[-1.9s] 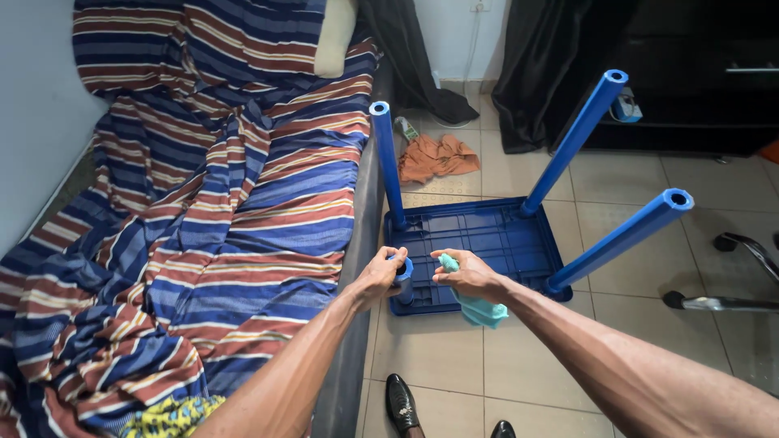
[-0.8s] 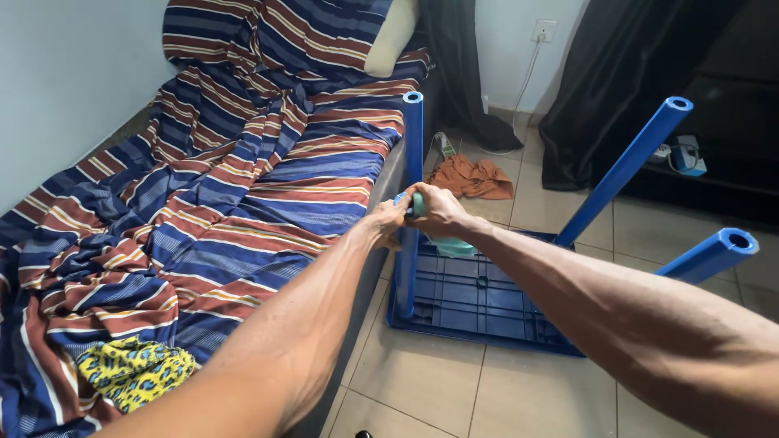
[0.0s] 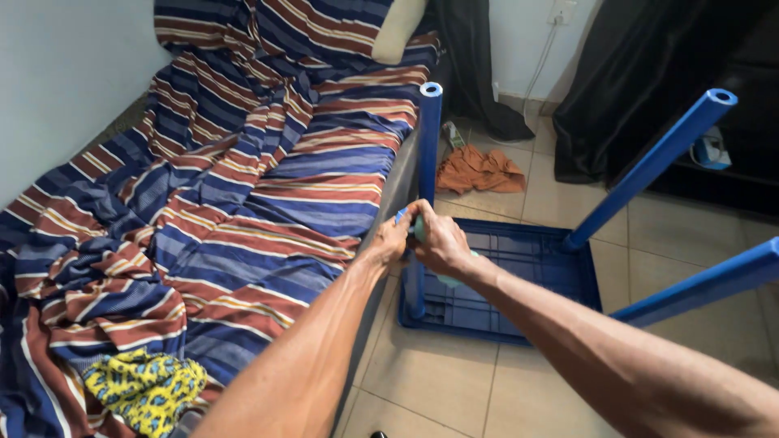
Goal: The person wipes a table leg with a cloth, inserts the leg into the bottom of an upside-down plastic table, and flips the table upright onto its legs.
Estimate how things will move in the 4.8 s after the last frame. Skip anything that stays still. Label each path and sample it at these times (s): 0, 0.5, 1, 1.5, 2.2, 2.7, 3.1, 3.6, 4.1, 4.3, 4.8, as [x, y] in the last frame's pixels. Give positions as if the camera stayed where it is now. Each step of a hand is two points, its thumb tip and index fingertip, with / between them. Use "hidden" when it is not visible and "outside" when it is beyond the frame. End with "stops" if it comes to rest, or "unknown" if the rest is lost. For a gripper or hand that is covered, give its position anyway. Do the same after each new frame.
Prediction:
teal cloth: [443, 262] [445, 260] [485, 342] [450, 379] outside [167, 437] [184, 437] outside outside outside hidden
left hand: [415, 206]/[418, 209] [425, 209]/[424, 221] [421, 226]/[414, 253] [445, 372]/[434, 366] outside outside outside [181, 431]/outside [371, 377]/[358, 388] [450, 374]/[432, 352] [526, 356]/[518, 342]
right hand: [410, 240]/[415, 210] [417, 242]/[424, 212] [496, 301]/[485, 319] [459, 354]/[457, 363] outside/[331, 429] [202, 400]/[195, 386] [215, 404]/[199, 390] [209, 393]/[207, 367] [377, 347]/[397, 362] [445, 348]/[455, 353] [539, 335]/[536, 327]

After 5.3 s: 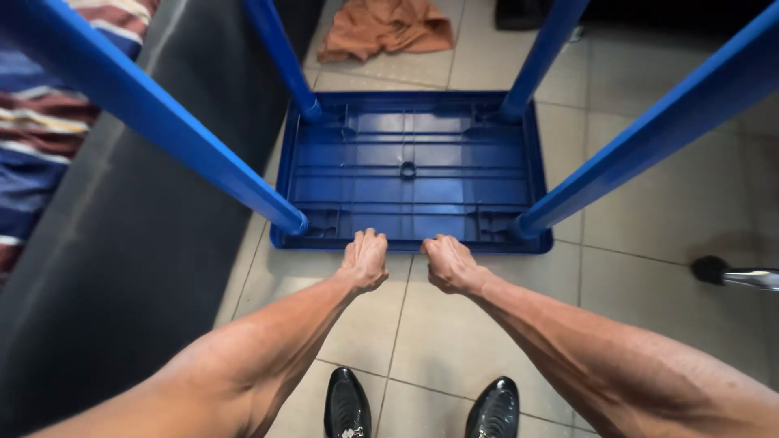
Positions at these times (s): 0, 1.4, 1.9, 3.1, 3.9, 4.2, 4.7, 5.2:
blue plastic table: [409, 170] [408, 186] [404, 199] [423, 214] [413, 206] [410, 198] [408, 177] [412, 182]
left hand: [383, 271]/[379, 249] [358, 253]/[357, 254] [353, 248]/[352, 246] [353, 222]/[359, 221] [354, 214]/[362, 206] [353, 217]/[365, 200] [354, 229]/[371, 176] [335, 231]/[318, 155]
right hand: [436, 263]/[426, 252] [455, 259]/[438, 248] [462, 252]/[453, 240] [474, 236]/[470, 217] [473, 218]/[469, 200] [477, 214]/[472, 204] [471, 235]/[466, 181] [501, 250]/[527, 168]

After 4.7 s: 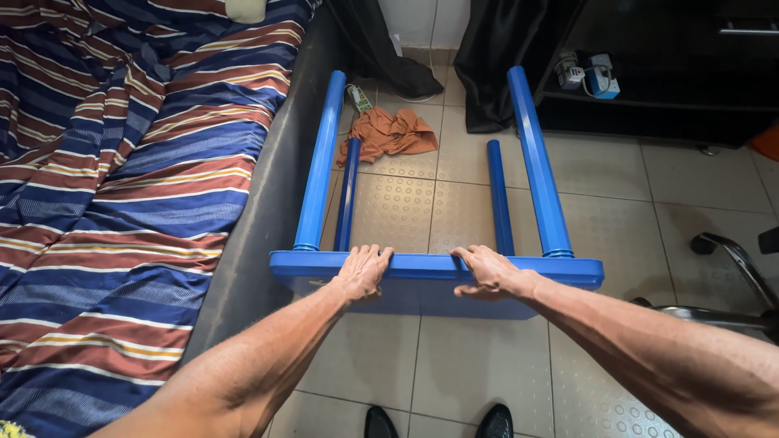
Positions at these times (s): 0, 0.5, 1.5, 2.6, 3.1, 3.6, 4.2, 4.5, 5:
blue plastic table: [430, 276] [432, 281] [434, 285] [430, 201] [430, 150] [422, 92] [426, 54] [427, 61] [417, 69]
left hand: [377, 292]/[386, 254] [367, 296]/[352, 244] [314, 259]/[296, 255] [260, 75]/[207, 77] [283, 54]/[220, 59] [277, 97]/[223, 88] [274, 122]/[251, 151] [268, 123]/[245, 148] [255, 131]/[230, 144]
right hand: [461, 291]/[453, 255] [482, 299]/[492, 243] [584, 241]/[586, 260] [643, 69]/[701, 79] [610, 22]/[650, 59] [592, 89]/[643, 83] [582, 111]/[625, 107] [586, 111]/[635, 107] [574, 123]/[625, 115]

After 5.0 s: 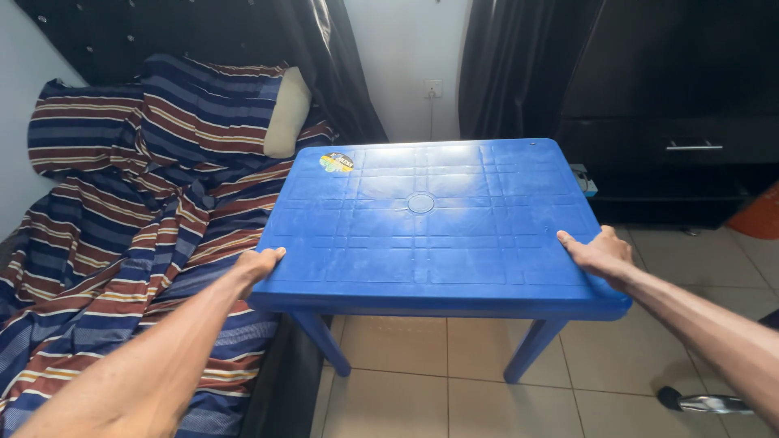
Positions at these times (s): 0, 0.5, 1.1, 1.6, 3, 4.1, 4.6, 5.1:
left hand: [279, 250]/[255, 261] [319, 222]/[298, 210] [424, 227]/[407, 206] [452, 235]/[422, 213] [300, 193]/[285, 201] [321, 230]/[292, 218] [431, 202]/[408, 186] [465, 196]/[433, 185]
right hand: [559, 237]/[602, 228] [492, 246]/[521, 221] [486, 245]/[514, 224] [536, 216]/[561, 192] [402, 241]/[404, 226] [401, 247]/[403, 230] [451, 205]/[459, 192] [556, 204]/[577, 222]

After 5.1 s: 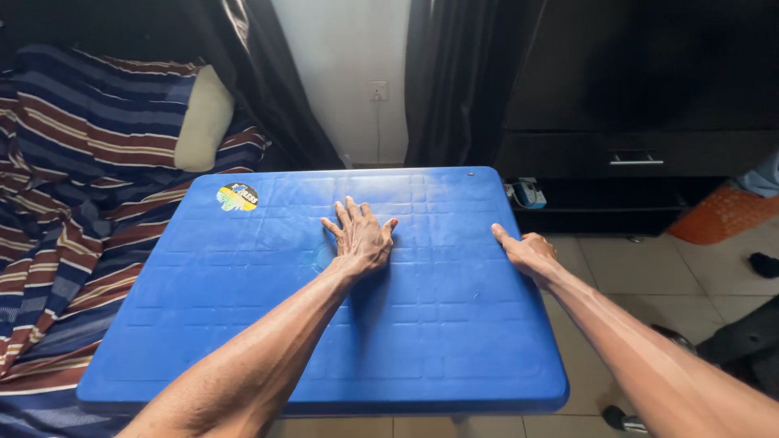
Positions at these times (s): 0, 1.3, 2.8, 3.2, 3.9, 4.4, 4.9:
blue plastic table: [331, 260] [331, 260] [331, 260] [331, 260] [331, 260] [331, 260] [344, 273]
left hand: [394, 221]/[361, 207] [422, 204]/[392, 199] [344, 190]/[327, 174] [235, 142]/[220, 141] [235, 120]/[217, 114] [241, 197]/[201, 190] [198, 246]/[208, 275]
right hand: [495, 229]/[518, 246] [470, 119]/[483, 130] [342, 182]/[350, 164] [321, 194]/[342, 178] [322, 197]/[344, 182] [353, 207]/[364, 182] [527, 264]/[542, 281]

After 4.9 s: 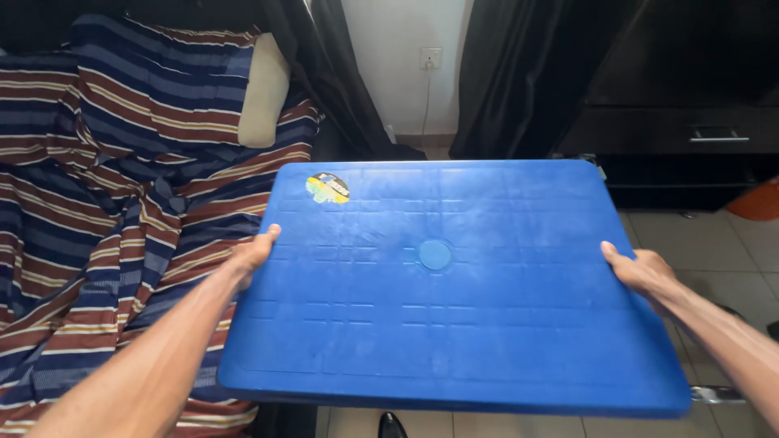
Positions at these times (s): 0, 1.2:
left hand: [277, 226]/[283, 253] [389, 289]/[359, 254]
right hand: [607, 248]/[618, 265] [632, 340]/[664, 319]

